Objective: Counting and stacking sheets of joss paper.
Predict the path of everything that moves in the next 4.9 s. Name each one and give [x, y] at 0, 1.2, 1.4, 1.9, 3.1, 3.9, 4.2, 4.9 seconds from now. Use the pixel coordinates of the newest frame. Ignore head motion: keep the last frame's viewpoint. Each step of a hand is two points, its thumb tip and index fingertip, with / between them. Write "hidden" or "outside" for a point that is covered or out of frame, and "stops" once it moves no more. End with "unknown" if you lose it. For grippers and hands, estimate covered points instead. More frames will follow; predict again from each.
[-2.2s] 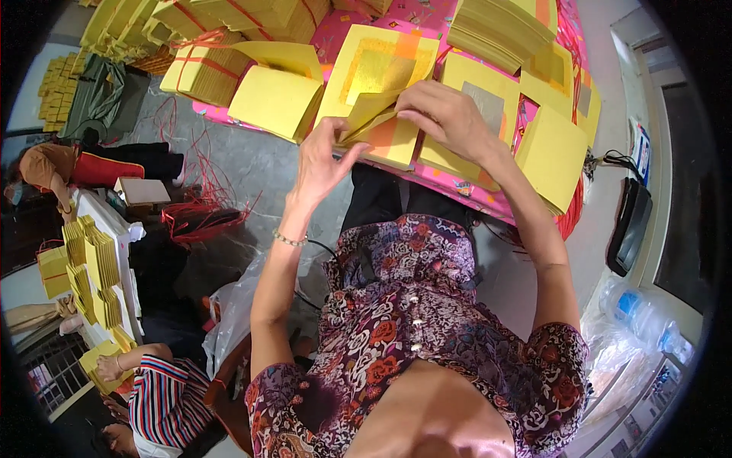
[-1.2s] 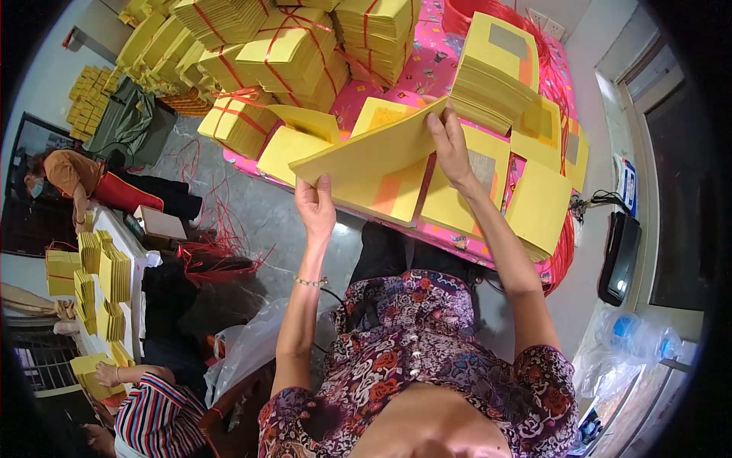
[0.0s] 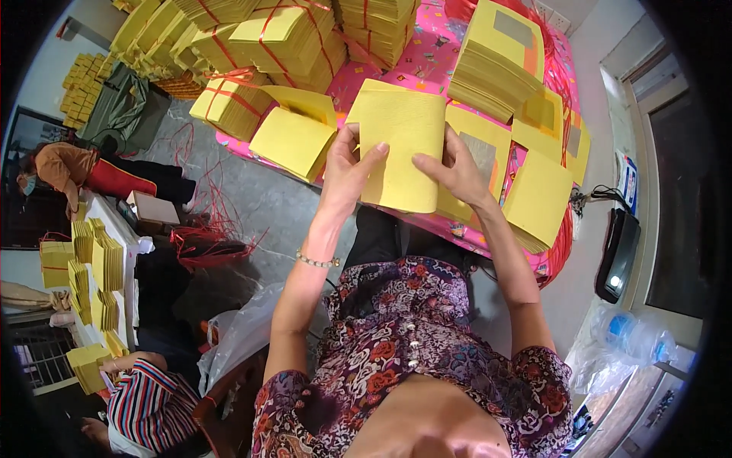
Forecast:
bunch of yellow gold-foil joss paper: [400, 151] [408, 156] [409, 158] [407, 168] [400, 162] [349, 168] [309, 194] [279, 145]
left hand: [386, 143]/[376, 128] [394, 151]/[388, 126] [395, 156]/[388, 129] [392, 164]/[381, 130] [383, 148]/[381, 125] [334, 176]/[322, 156] [290, 201]/[284, 184] [264, 153]/[262, 143]
right hand: [419, 152]/[419, 120] [424, 156]/[420, 136] [425, 158]/[420, 139] [438, 148]/[429, 133] [421, 162]/[415, 168] [403, 183]/[401, 177] [350, 115]/[355, 94] [323, 160]/[334, 158]

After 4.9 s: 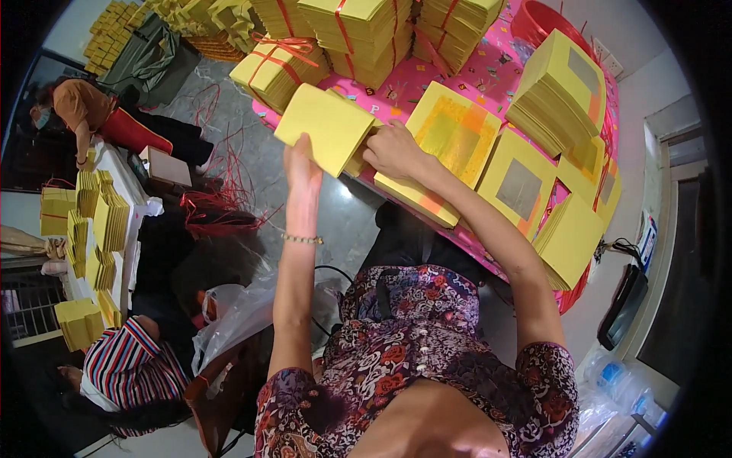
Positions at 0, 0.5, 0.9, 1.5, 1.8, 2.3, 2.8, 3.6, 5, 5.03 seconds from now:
bunch of yellow gold-foil joss paper: [325, 128] [334, 129] [338, 129] [343, 129] [351, 130] [372, 138] stops
left hand: [304, 133]/[302, 121] [323, 130]/[316, 120] [326, 129]/[318, 119] [328, 134]/[316, 104] [361, 128]/[351, 101] [366, 126]/[352, 103] [364, 133]/[361, 112] [400, 194]/[404, 182] [380, 152]/[380, 141] [379, 152]/[379, 140]
right hand: [368, 153]/[378, 153] [379, 129]/[385, 135] [371, 121]/[366, 115] [376, 131]/[372, 130] [382, 122]/[375, 115] [442, 218]/[451, 197] [445, 216]/[453, 204] [447, 204]/[452, 201] [516, 137]/[517, 115] [515, 136]/[515, 114]

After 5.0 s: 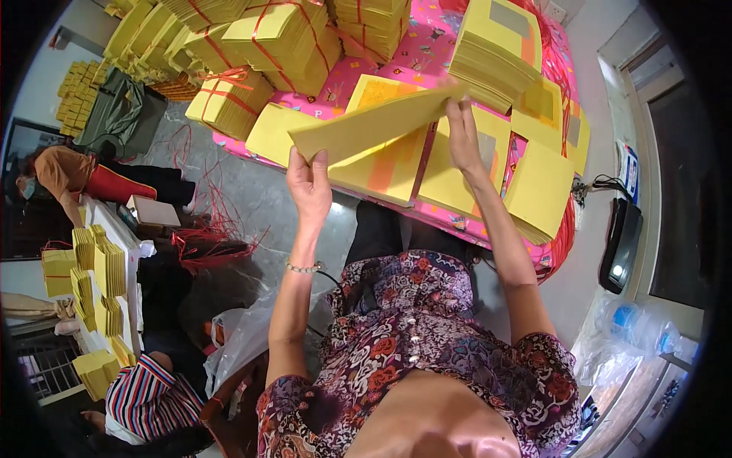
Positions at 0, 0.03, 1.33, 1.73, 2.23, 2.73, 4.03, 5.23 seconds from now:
bunch of yellow gold-foil joss paper: [375, 126] [374, 125] [379, 131] [402, 158] [392, 148] [399, 146] [405, 155] [405, 155]
left hand: [320, 150]/[319, 141] [320, 151]/[318, 140] [327, 156]/[319, 130] [382, 162]/[382, 132] [374, 148]/[371, 126] [382, 143]/[377, 119] [388, 151]/[381, 128] [390, 140]/[395, 133]
right hand: [449, 101]/[449, 81] [447, 101]/[446, 80] [453, 100]/[440, 92] [390, 149]/[379, 129] [427, 130]/[411, 118] [412, 146]/[407, 124] [421, 152]/[415, 137] [420, 136]/[409, 135]

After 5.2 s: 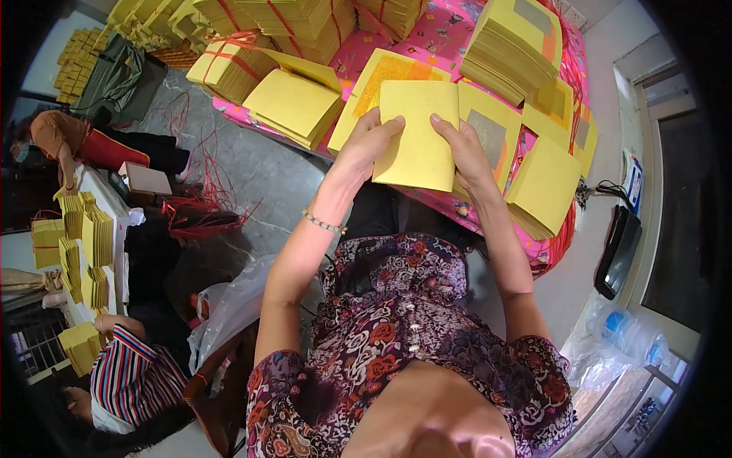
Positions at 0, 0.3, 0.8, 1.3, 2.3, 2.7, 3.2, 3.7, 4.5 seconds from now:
bunch of yellow gold-foil joss paper: [416, 134] [415, 135] [415, 135] [420, 132] [413, 149] [408, 147] [395, 138] [378, 122] [362, 136]
left hand: [402, 117]/[407, 110] [402, 117]/[408, 111] [402, 118]/[406, 111] [402, 125]/[396, 103] [394, 135]/[395, 110] [390, 132]/[392, 111] [378, 128]/[379, 107] [353, 118]/[350, 98] [334, 136]/[330, 115]
right hand: [433, 116]/[422, 114] [433, 118]/[423, 115] [432, 118]/[421, 116] [436, 131]/[427, 120] [447, 111]/[433, 106] [429, 134]/[422, 139] [421, 155]/[416, 160] [415, 165]/[411, 166] [399, 101]/[391, 104]

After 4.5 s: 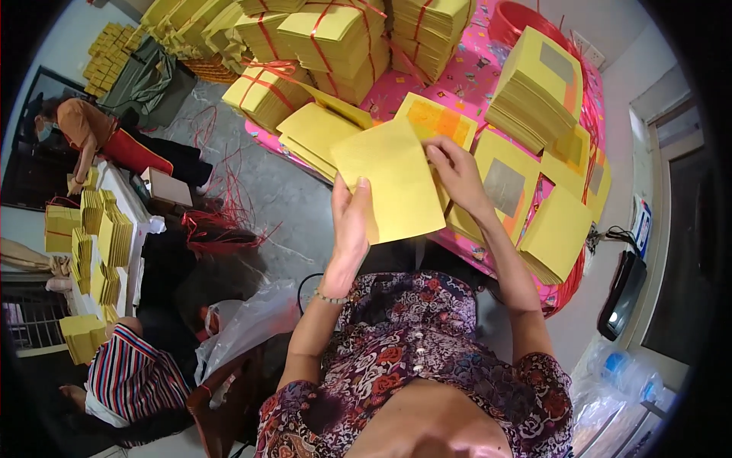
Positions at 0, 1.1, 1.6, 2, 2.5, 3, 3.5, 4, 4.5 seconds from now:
bunch of yellow gold-foil joss paper: [391, 180] [322, 142] [324, 141] [328, 141] stops
bunch of yellow gold-foil joss paper: [435, 124] [435, 124] [435, 124] [435, 124] [435, 124] [435, 124] [435, 124] [423, 155] [423, 155]
left hand: [365, 178]/[362, 157] [310, 146]/[308, 138] [315, 146]/[308, 139] [314, 150]/[288, 139] [341, 135]/[331, 114] [340, 135]/[329, 113] [335, 130]/[321, 111] [386, 201]/[384, 172] unknown
right hand: [427, 148]/[419, 150] [360, 151]/[366, 152] [352, 132]/[352, 121] [356, 135]/[350, 125] [354, 131]/[351, 122] [420, 137]/[416, 127] [425, 200]/[428, 186] [425, 219]/[432, 208] [427, 210]/[431, 209]

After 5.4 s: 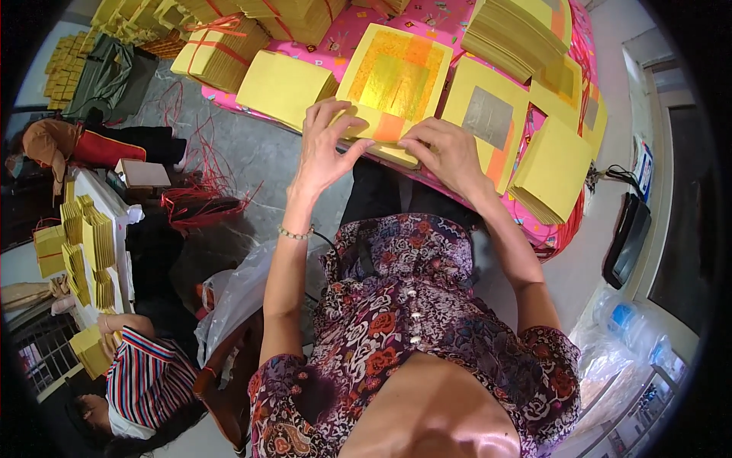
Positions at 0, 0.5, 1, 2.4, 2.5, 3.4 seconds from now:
right hand: [405, 146]/[413, 140] [434, 159]/[438, 143] [427, 147]/[426, 132] [415, 149]/[420, 129] [414, 154]/[421, 130] [413, 163]/[419, 145]

